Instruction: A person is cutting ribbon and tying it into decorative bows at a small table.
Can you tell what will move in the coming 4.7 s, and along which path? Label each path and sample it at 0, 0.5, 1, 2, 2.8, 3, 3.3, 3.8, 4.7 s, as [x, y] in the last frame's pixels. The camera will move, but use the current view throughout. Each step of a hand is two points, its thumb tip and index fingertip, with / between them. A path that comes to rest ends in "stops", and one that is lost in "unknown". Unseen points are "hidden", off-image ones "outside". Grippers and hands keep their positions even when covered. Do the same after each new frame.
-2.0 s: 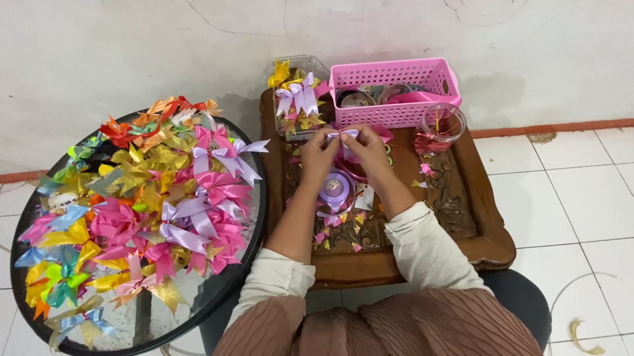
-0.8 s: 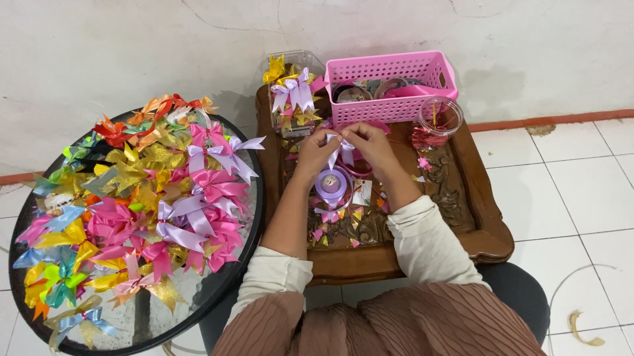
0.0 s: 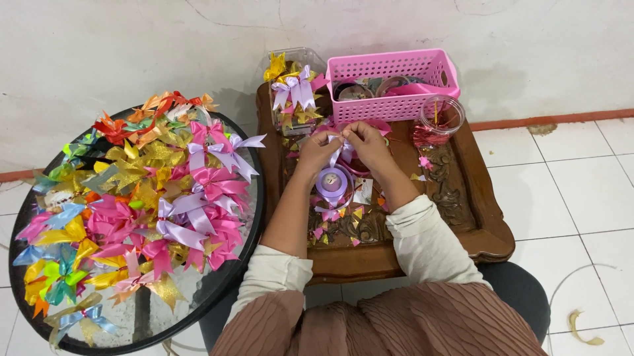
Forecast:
lavender ribbon bow: [340, 143] [339, 139] [340, 143] [339, 136] [339, 143] [339, 144] [337, 146] [333, 138] [331, 134]
left hand: [341, 139]/[342, 134] [341, 138]/[340, 131] [342, 137]/[341, 135] [336, 133]/[336, 129] [342, 141]/[343, 138] [342, 142]/[342, 138] [339, 138]/[340, 137] [329, 133]/[330, 130] [327, 128]/[327, 129]
right hand: [344, 132]/[341, 132] [346, 129]/[343, 129] [344, 130]/[342, 130] [340, 133]/[342, 134] [342, 134]/[342, 131] [343, 133]/[342, 132] [341, 134]/[341, 133] [337, 133]/[339, 135] [331, 136]/[333, 137]

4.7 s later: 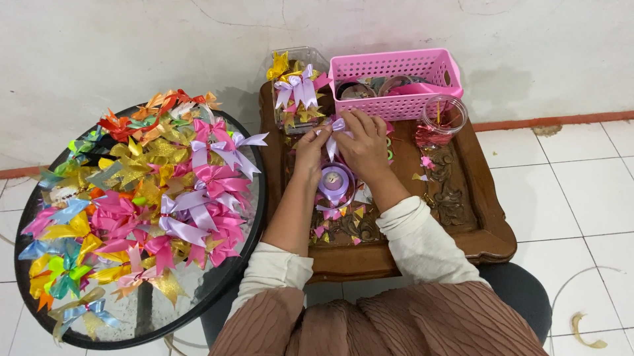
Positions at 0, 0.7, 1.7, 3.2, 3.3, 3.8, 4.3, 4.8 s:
left hand: [330, 127]/[330, 128] [330, 125]/[329, 123] [335, 129]/[334, 128] [343, 130]/[340, 125] [342, 131]/[341, 127] [334, 128]/[335, 126] stops

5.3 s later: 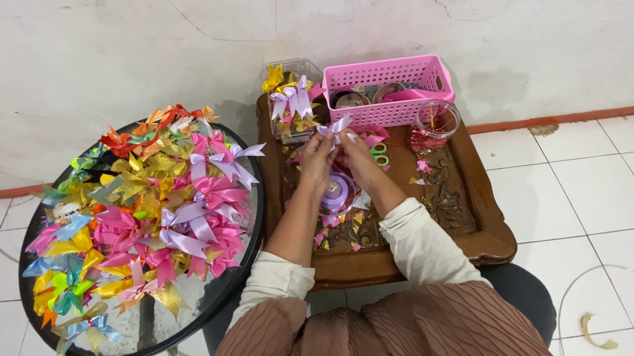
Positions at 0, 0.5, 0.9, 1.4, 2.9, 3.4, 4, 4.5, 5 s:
left hand: [333, 130]/[332, 136] [333, 132]/[340, 133] [335, 134]/[340, 151] [336, 134]/[338, 151] [330, 139]/[330, 132] [333, 141]/[333, 135] [333, 143]/[332, 138] [317, 134]/[324, 138] [322, 134]/[327, 139]

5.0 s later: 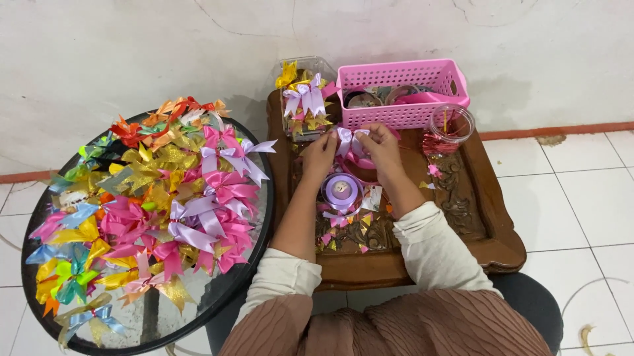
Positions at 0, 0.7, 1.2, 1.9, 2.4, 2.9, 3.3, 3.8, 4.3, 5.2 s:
lavender ribbon bow: [350, 139] [348, 138] [346, 122] [296, 68] [292, 73] [303, 71] stops
long pink ribbon on a roll: [363, 160] [363, 160] [347, 148] [327, 138] [333, 138] [352, 153] [349, 146] [355, 135] [359, 132] [347, 154]
left hand: [334, 133]/[338, 139] [347, 148]/[341, 151] [347, 155]/[343, 155] [344, 155]/[340, 154] [345, 154]/[342, 155] [340, 149]/[340, 152] [328, 137]/[326, 141] [327, 139]/[329, 145] [335, 135]/[336, 144] [316, 122]/[318, 125]
right hand: [357, 133]/[360, 128] [357, 133]/[361, 125] [357, 120]/[362, 112] [311, 60]/[305, 52] [295, 59]/[295, 55] [358, 121]/[361, 126] [354, 152]/[358, 149] [374, 138]/[380, 136] [383, 127]/[385, 123] [377, 134]/[384, 131]

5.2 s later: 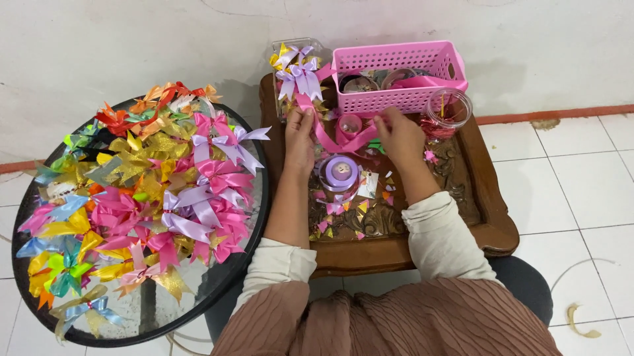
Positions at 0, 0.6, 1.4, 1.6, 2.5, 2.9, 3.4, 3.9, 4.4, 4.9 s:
long pink ribbon on a roll: [342, 141] [353, 131] [343, 138] [346, 138] [349, 142] [347, 142] [340, 138] [340, 136] [339, 133] [338, 138]
cut pink ribbon strip: [422, 82] [422, 82] [422, 82] [422, 82] [453, 83] [408, 41] [341, 103] [332, 107] [326, 108] [322, 107]
left hand: [311, 109]/[312, 111] [305, 111]/[305, 109] [304, 110]/[306, 107] [306, 110]/[308, 108] [318, 113]/[320, 107] [318, 113]/[320, 108] [333, 119]/[335, 111] [337, 122]/[337, 107] [332, 116]/[329, 95] [330, 115]/[337, 107]
right hand: [373, 120]/[380, 117] [391, 106]/[391, 92] [345, 209]/[340, 199] [335, 202]/[337, 192] [387, 84]/[407, 68] [415, 51]/[421, 52] [347, 119]/[347, 121] [336, 126]/[337, 128] [336, 132]/[337, 131] [342, 125]/[345, 117]

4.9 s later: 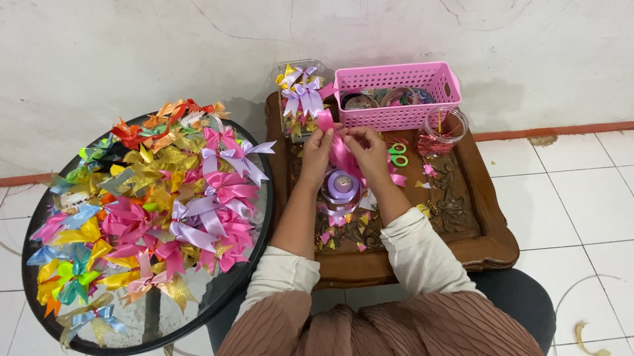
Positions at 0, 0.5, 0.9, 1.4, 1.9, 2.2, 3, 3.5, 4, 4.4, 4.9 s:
long pink ribbon on a roll: [341, 151] [350, 152] [354, 155] [354, 157] [342, 151] [339, 150] [349, 157] [339, 146] [342, 146] [344, 141] [340, 140]
cut pink ribbon strip: [326, 122] [347, 129] [352, 128] [352, 130] [323, 125] [321, 124] [319, 124] [311, 128] [308, 127] [307, 135] [303, 132]
left hand: [333, 129]/[340, 121] [348, 142]/[356, 138] [355, 143]/[361, 137] [354, 142]/[362, 137] [327, 126]/[335, 121] [325, 123]/[332, 121] [341, 133]/[347, 121] [312, 123]/[327, 114] [320, 125]/[335, 115] [341, 134]/[352, 127] [322, 125]/[336, 119]
right hand: [344, 138]/[347, 131] [346, 135]/[348, 131] [354, 131]/[352, 134] [354, 131]/[352, 135] [340, 140]/[346, 135] [333, 146]/[336, 141] [340, 151]/[340, 149] [342, 157]/[344, 155] [345, 153]/[346, 154] [342, 148]/[346, 151] [345, 150]/[347, 134]

